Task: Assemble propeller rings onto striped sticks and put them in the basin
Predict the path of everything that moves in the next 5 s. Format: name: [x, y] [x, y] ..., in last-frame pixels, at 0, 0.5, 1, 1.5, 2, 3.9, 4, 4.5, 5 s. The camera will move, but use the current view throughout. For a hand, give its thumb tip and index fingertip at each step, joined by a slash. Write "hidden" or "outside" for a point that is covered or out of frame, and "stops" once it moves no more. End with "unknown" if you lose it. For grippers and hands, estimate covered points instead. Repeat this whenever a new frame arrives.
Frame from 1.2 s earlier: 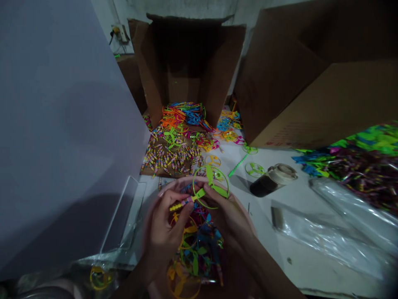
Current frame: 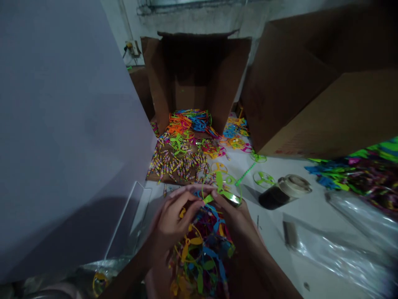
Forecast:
green propeller ring: [220, 191] [183, 211] [183, 211] [183, 211] [183, 211] hidden hidden hidden hidden
green propeller ring: hidden [177, 142] [180, 139] [198, 173] [220, 280] hidden hidden [173, 221] [173, 221]
striped stick: hidden hidden [160, 170] [175, 169] [189, 256] hidden hidden hidden hidden
green propeller ring: hidden hidden hidden hidden hidden [174, 137] [181, 138] [191, 146] [190, 174]
left hand: [195, 199]/[198, 202] [176, 180]/[179, 174] [167, 165]/[165, 166] [178, 171]/[178, 170] [195, 258]/[196, 249] [163, 178]/[164, 174] [161, 174]/[163, 174] [170, 160]/[168, 163] [174, 168]/[174, 166]
right hand: [213, 195]/[209, 191] [191, 158]/[190, 157] [184, 140]/[184, 141] [189, 179]/[187, 183] [210, 247]/[200, 237] unknown

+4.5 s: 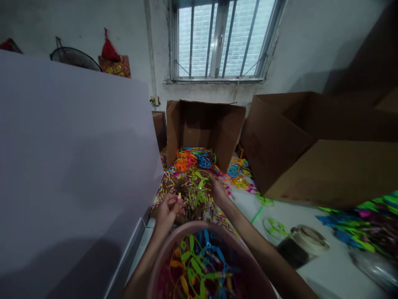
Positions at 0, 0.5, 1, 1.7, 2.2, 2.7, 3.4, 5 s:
green propeller ring: [199, 183] [201, 214] [215, 219] [224, 231] [229, 234] [231, 237] [234, 244] [204, 274]
striped stick: [178, 200] [182, 206] [206, 249] [205, 263] [210, 262] [208, 265] [212, 265] hidden
green propeller ring: hidden [157, 229] [157, 229] [157, 229] [157, 229] [157, 229] [157, 229] [206, 239]
left hand: [183, 197]/[179, 200] [188, 206]/[187, 204] [209, 253]/[208, 245] [210, 260]/[212, 260] [211, 264]/[214, 265] [214, 265]/[214, 265] [215, 267]/[219, 269] [175, 216]/[172, 218]
right hand: [207, 171]/[206, 175] [201, 218]/[197, 222] [215, 219]/[201, 211] [220, 232]/[207, 228] [224, 235]/[210, 230] [228, 237]/[214, 231] [226, 242]/[214, 240] [219, 237]/[213, 232]

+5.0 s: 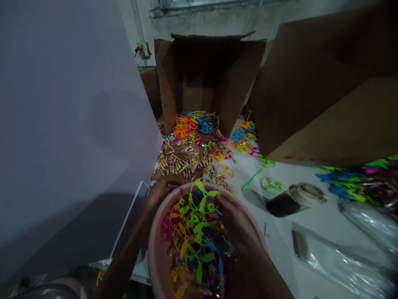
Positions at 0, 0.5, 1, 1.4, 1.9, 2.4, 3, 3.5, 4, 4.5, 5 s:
green propeller ring: [204, 197] [211, 210] [221, 224] [225, 231] [227, 239] [229, 247] [231, 237] [205, 219] hidden hidden hidden
striped stick: hidden [175, 192] [188, 206] [190, 214] [190, 220] [192, 229] [198, 221] hidden hidden hidden hidden
yellow propeller ring: [225, 172] [225, 172] [225, 172] [225, 172] [225, 172] [225, 172] [225, 172] [230, 169] [235, 167] [221, 189] [226, 196]
striped stick: hidden hidden hidden hidden hidden hidden hidden hidden [180, 165] [190, 180] [195, 196]
left hand: [176, 179]/[173, 181] [173, 184]/[174, 180] [198, 205]/[201, 208] [201, 213]/[200, 217] [201, 223]/[196, 227] [201, 229]/[198, 238] [208, 217]/[205, 228] [195, 170]/[193, 174] [193, 163]/[187, 166] [195, 181]/[196, 175] [200, 194]/[202, 194]
right hand: [216, 195]/[210, 191] [209, 204]/[208, 196] [213, 215]/[213, 211] [213, 222]/[215, 220] [215, 233]/[217, 234] [214, 241]/[216, 244] [220, 235]/[219, 233] [222, 164]/[225, 161] [234, 156]/[231, 158] [224, 181]/[220, 176] [222, 194]/[219, 189]

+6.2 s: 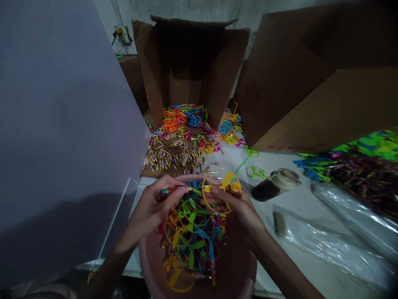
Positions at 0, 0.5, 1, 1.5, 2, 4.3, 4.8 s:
yellow propeller ring: [221, 192] [218, 199] [213, 199] [197, 239] stops
striped stick: [175, 191] [181, 197] [182, 200] hidden hidden hidden hidden
left hand: [185, 188]/[185, 190] [190, 198]/[188, 199] [191, 200]/[189, 204] [187, 169]/[184, 168] unknown
right hand: [210, 188]/[209, 188] [205, 197]/[204, 195] [207, 200]/[201, 194] [208, 150]/[209, 147] [208, 150]/[209, 147] [201, 204]/[200, 203] [196, 208]/[196, 215]

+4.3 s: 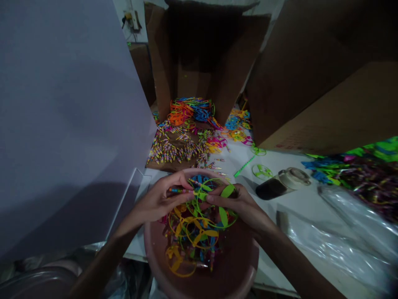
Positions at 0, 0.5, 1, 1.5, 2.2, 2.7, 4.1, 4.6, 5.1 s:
striped stick: [180, 191] [180, 194] [182, 198] [184, 198] hidden hidden hidden hidden hidden
yellow propeller ring: hidden hidden hidden hidden hidden hidden [219, 145] [216, 153] [212, 166]
bunch of striped sticks: hidden hidden hidden hidden hidden hidden [180, 140] [183, 150] [179, 163]
left hand: [195, 194]/[190, 193] [193, 198]/[189, 198] [193, 198]/[188, 201] [197, 199]/[193, 202] [184, 155]/[190, 151] [190, 160]/[197, 153] [187, 138]/[185, 137] [197, 146]/[191, 150] [193, 160]/[186, 159]
right hand: [208, 196]/[207, 195] [203, 199]/[203, 206] [202, 204]/[204, 209] [203, 204]/[202, 210] [215, 151]/[213, 149] [210, 151]/[212, 145] [213, 145]/[215, 147] unknown

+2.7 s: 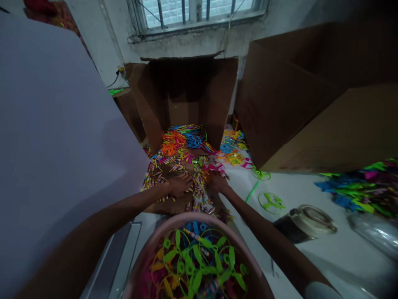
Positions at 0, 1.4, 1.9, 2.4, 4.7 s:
yellow propeller ring: hidden [215, 177] [210, 192] [202, 221] [210, 291]
bunch of striped sticks: hidden [171, 176] [167, 199] [159, 223] [156, 229]
pink propeller ring: hidden hidden [226, 198] [226, 198] [218, 192]
left hand: [186, 195]/[194, 185] [178, 173]/[177, 171] [182, 194]/[178, 196] [175, 221]/[170, 214] [167, 227]/[166, 220]

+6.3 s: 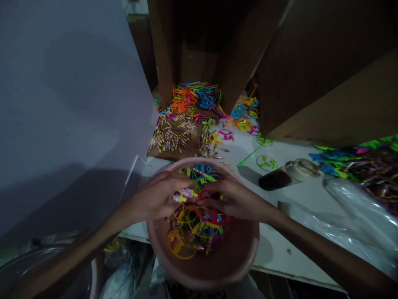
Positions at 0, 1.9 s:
bunch of striped sticks: [184, 195] [175, 162]
left hand: [192, 201]/[192, 205] [185, 149]/[187, 164]
right hand: [200, 202]/[194, 205] [211, 159]/[201, 154]

